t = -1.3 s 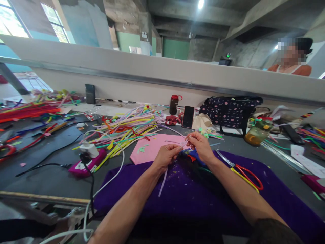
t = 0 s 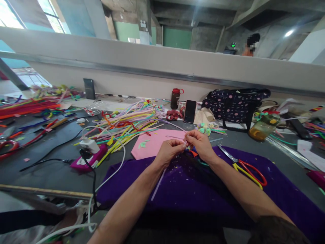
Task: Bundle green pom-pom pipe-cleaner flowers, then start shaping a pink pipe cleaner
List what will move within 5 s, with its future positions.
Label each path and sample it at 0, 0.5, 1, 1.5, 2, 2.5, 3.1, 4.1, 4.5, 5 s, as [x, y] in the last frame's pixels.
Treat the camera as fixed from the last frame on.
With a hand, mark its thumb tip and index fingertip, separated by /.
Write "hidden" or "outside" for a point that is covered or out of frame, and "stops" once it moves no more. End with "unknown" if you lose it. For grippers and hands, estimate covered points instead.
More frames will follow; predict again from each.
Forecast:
left hand: [187, 145]/[186, 147] [185, 146]/[184, 147] [183, 144]/[184, 143] [184, 146]/[183, 146] [183, 144]/[183, 144] [181, 143]/[180, 144] [184, 146]/[184, 146] [182, 145]/[180, 148] [182, 147]/[179, 149] [185, 152]/[183, 153]
right hand: [187, 137]/[186, 137] [189, 135]/[188, 135] [192, 132]/[191, 133] [190, 134]/[187, 132] [186, 141]/[184, 138] [187, 137]/[185, 134] [187, 142]/[184, 142] [186, 145]/[181, 147] [185, 147]/[179, 146] [181, 148]/[182, 149]

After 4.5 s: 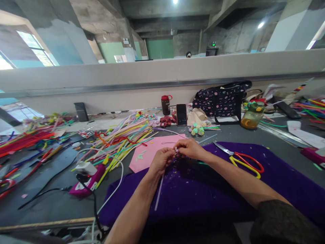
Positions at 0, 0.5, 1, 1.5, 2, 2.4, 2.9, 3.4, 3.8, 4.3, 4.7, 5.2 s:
pale pink pipe cleaner: [162, 179] [162, 183] [165, 177] [165, 179] [163, 178] [165, 174] [165, 177] [171, 176] [167, 177] [165, 179] [161, 179] [163, 176]
left hand: [176, 152]/[174, 154] [180, 156]/[179, 157] [179, 151]/[181, 149] [183, 155]/[180, 156] [174, 148]/[174, 149] [175, 149]/[173, 147] [173, 148]/[174, 151] [174, 149]/[175, 149] [175, 151]/[174, 150] [176, 153]/[175, 154] [176, 154]/[175, 156] [176, 151]/[175, 152]
right hand: [179, 151]/[173, 151] [175, 153]/[176, 154] [179, 139]/[179, 143] [177, 143]/[179, 146] [174, 148]/[175, 150] [175, 147]/[176, 149] [174, 150]/[175, 153] [176, 147]/[176, 150] [176, 144]/[177, 151] [176, 148]/[176, 150] stops

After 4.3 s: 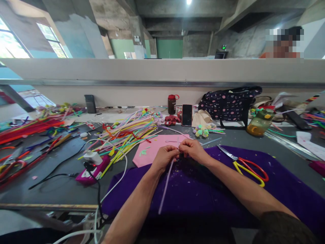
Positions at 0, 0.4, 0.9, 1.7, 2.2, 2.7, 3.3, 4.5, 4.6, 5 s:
pale pink pipe cleaner: [168, 176] [163, 175] [166, 173] [167, 174] [186, 177] [197, 174] [203, 172] [190, 177] [193, 173] [196, 172]
left hand: [181, 151]/[179, 153] [181, 153]/[179, 154] [181, 150]/[179, 151] [180, 148]/[179, 150] [180, 148]/[179, 146] [177, 146]/[177, 147] [179, 147]/[178, 149] [177, 147]/[178, 145] [177, 146]/[178, 146] [178, 148]/[179, 151]
right hand: [181, 146]/[181, 149] [184, 149]/[177, 148] [183, 148]/[180, 147] [181, 146]/[179, 148] [181, 148]/[180, 150] [184, 142]/[182, 140] [182, 145]/[182, 144] [181, 146]/[181, 146] stops

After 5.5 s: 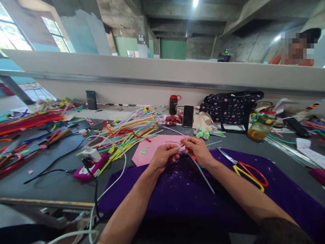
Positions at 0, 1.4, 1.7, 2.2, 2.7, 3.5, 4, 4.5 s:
pale pink pipe cleaner: [197, 164] [175, 174] [172, 172] [170, 175] [171, 175] [164, 181] [163, 182] [163, 176]
right hand: [184, 142]/[181, 142] [183, 152]/[178, 149] [183, 149]/[178, 146] [183, 147]/[181, 147] [183, 146]/[180, 147] [182, 149]/[181, 149] [182, 149]/[180, 150] [181, 148]/[179, 144]

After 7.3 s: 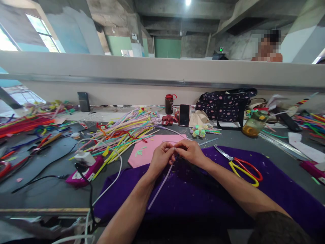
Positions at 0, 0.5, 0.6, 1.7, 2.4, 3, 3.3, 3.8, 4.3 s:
pale pink pipe cleaner: [167, 176] [169, 175] [169, 177] [175, 180] [173, 179] [163, 180] [168, 181] [172, 179] [171, 174]
right hand: [177, 150]/[175, 149] [179, 147]/[175, 146] [179, 147]/[174, 145] [181, 150]/[181, 152] [180, 147]/[175, 146] [179, 153]/[178, 155] [179, 154]/[178, 157] [177, 155]/[178, 159] [178, 151]/[178, 154]

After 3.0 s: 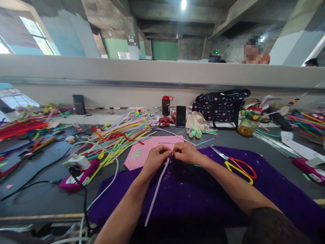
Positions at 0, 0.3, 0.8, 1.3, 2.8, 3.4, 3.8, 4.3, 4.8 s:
pale pink pipe cleaner: [159, 182] [165, 183] [168, 181] [167, 176] [161, 177] [161, 177] [161, 177] [174, 180] [189, 129]
left hand: [173, 153]/[171, 154] [173, 154]/[173, 153] [171, 151]/[170, 147] [171, 150]/[172, 150] [172, 152]/[171, 156] [170, 150]/[169, 153] [169, 151]/[168, 154] [168, 147]/[170, 149] [170, 149]/[171, 150]
right hand: [175, 154]/[174, 156] [175, 155]/[175, 158] [173, 156]/[175, 160] [174, 153]/[174, 156] [176, 143]/[175, 151] [174, 151]/[171, 146] [174, 158]/[169, 158] [174, 151]/[172, 150] [176, 146]/[175, 146]

